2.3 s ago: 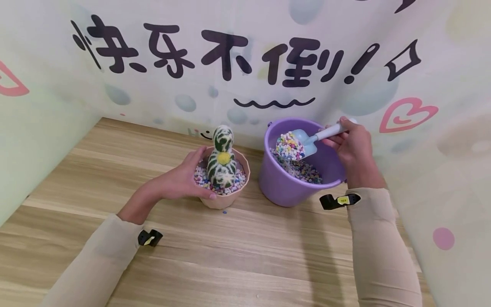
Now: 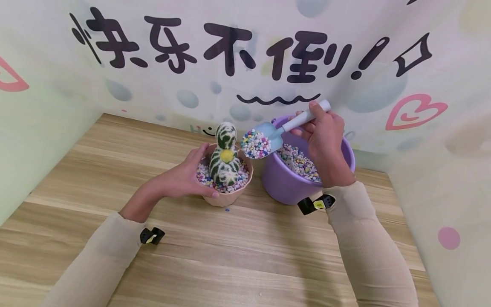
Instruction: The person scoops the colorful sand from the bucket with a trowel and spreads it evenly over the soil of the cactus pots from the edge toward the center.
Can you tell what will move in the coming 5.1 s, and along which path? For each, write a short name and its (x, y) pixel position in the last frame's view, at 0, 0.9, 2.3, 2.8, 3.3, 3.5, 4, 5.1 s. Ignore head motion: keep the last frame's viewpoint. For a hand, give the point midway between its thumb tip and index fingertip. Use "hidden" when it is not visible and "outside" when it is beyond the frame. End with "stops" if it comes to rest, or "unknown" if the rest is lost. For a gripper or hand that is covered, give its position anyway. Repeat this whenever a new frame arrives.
light blue trowel: (279, 131) (278, 129) (273, 122) (269, 122) (266, 122) (272, 121) (297, 119) (314, 131)
right hand: (310, 102) (309, 99) (302, 94) (295, 92) (290, 91) (298, 90) (334, 92) (343, 106)

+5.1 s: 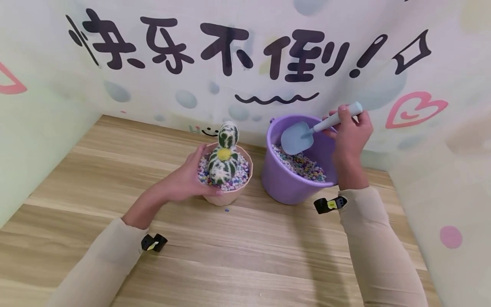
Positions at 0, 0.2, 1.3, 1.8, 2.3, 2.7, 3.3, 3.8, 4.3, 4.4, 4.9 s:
light blue trowel: (313, 130) (311, 131) (305, 132) (299, 134) (297, 137) (297, 143) (301, 143) (301, 144) (304, 148) stops
right hand: (341, 105) (337, 106) (316, 110) (307, 116) (302, 119) (300, 121) (311, 114) (314, 114) (321, 117) (323, 118) (325, 121)

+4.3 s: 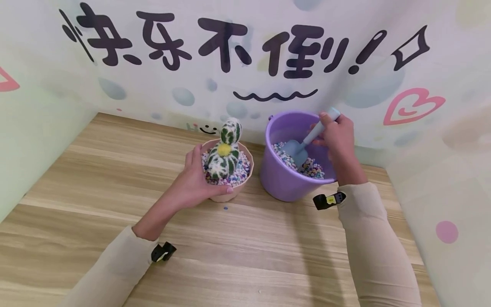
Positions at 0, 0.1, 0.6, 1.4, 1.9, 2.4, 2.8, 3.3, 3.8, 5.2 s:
light blue trowel: (303, 145) (303, 146) (304, 148) (302, 144) (305, 139) (311, 138) (315, 135) (316, 131) (311, 130) (286, 130)
left hand: (221, 165) (221, 164) (221, 164) (221, 164) (218, 165) (217, 165) (218, 162) (218, 161) (210, 163) (216, 161)
right hand: (320, 114) (322, 115) (324, 118) (328, 120) (333, 117) (342, 115) (347, 114) (350, 111) (346, 111) (320, 105)

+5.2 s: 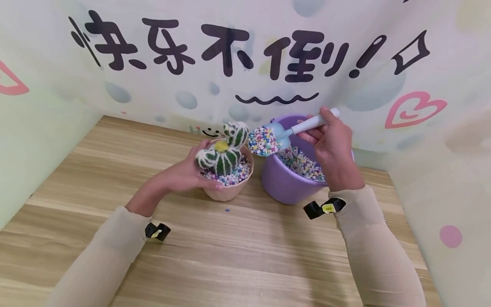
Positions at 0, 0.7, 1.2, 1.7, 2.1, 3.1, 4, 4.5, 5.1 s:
light blue trowel: (288, 133) (284, 131) (282, 131) (280, 129) (279, 129) (280, 128) stops
right hand: (320, 108) (316, 105) (312, 103) (310, 101) (311, 100) (312, 98) (312, 96) stops

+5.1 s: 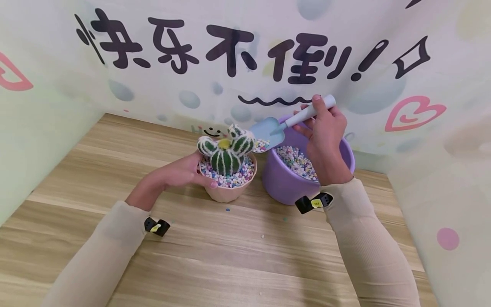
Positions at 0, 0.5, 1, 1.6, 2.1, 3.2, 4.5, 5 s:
light blue trowel: (282, 126) (281, 125) (279, 124) (276, 123) (273, 121) (319, 129) (309, 134) (307, 135)
right hand: (314, 96) (312, 94) (307, 93) (302, 92) (301, 92) (350, 105) (311, 116) (307, 121)

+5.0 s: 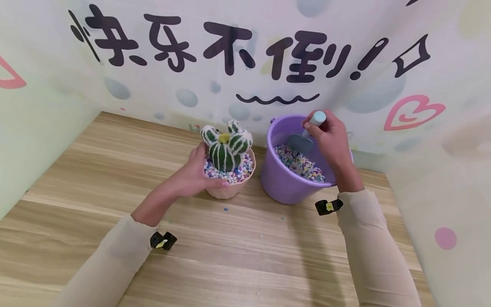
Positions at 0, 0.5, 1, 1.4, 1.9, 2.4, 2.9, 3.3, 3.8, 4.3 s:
light blue trowel: (305, 135) (304, 138) (303, 141) (304, 144) (305, 146) (310, 142) (313, 138) (314, 135) (315, 131) (302, 129)
right hand: (306, 120) (303, 124) (306, 122) (319, 116) (329, 117) (338, 118) (344, 116) (347, 117) (348, 116) (336, 109)

